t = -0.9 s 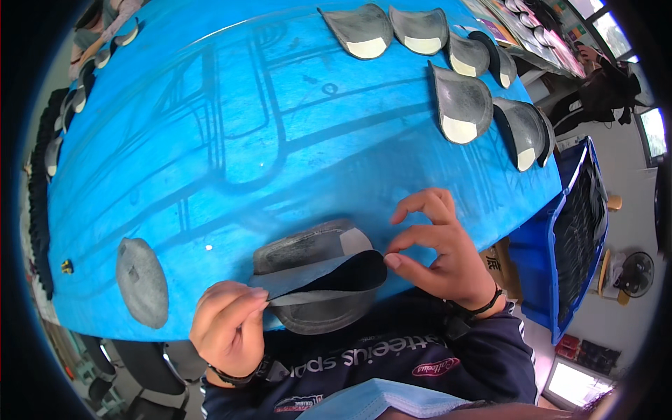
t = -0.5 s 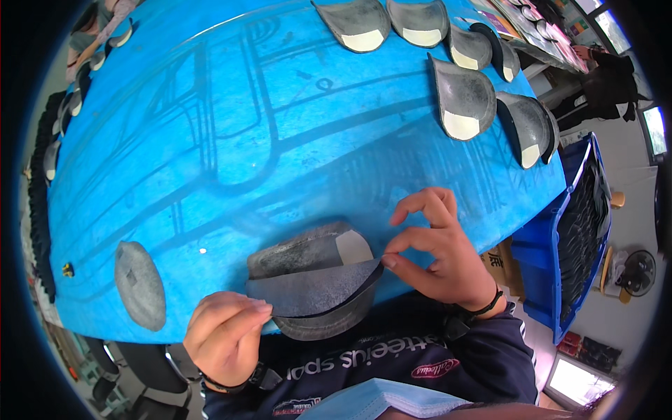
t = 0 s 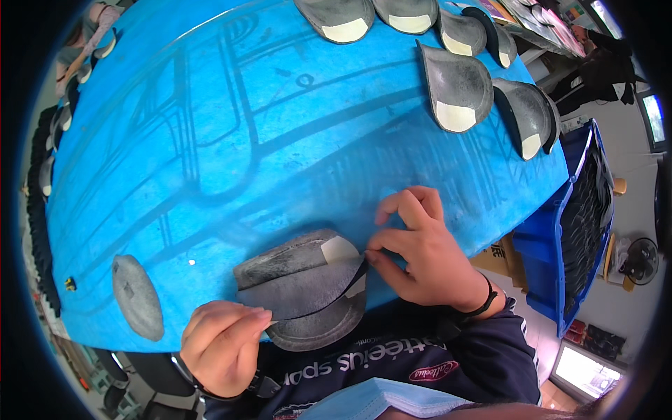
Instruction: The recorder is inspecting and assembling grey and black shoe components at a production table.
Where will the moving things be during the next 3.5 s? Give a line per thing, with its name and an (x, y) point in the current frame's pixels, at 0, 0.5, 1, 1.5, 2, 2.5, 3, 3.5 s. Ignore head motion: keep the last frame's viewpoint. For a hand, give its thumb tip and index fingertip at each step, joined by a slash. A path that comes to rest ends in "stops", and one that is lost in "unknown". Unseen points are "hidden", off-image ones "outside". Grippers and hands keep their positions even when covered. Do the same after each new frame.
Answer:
grey and black layered shoe heel piece: (303, 290) (282, 288) (198, 385) (261, 394) (281, 383) (315, 390) (319, 390) (340, 413)
left hand: (261, 323)/(260, 314) (236, 303)/(232, 305) (175, 386)/(162, 364) (213, 404)/(201, 409) (253, 390)/(229, 399) outside (270, 382)/(260, 371) (289, 408)/(289, 402)
right hand: (379, 253)/(378, 248) (403, 209)/(398, 175) (425, 238)/(425, 217) (340, 366)/(281, 335) (328, 363)/(304, 324) (344, 348)/(332, 324) (355, 365)/(351, 357) (369, 381)/(336, 386)

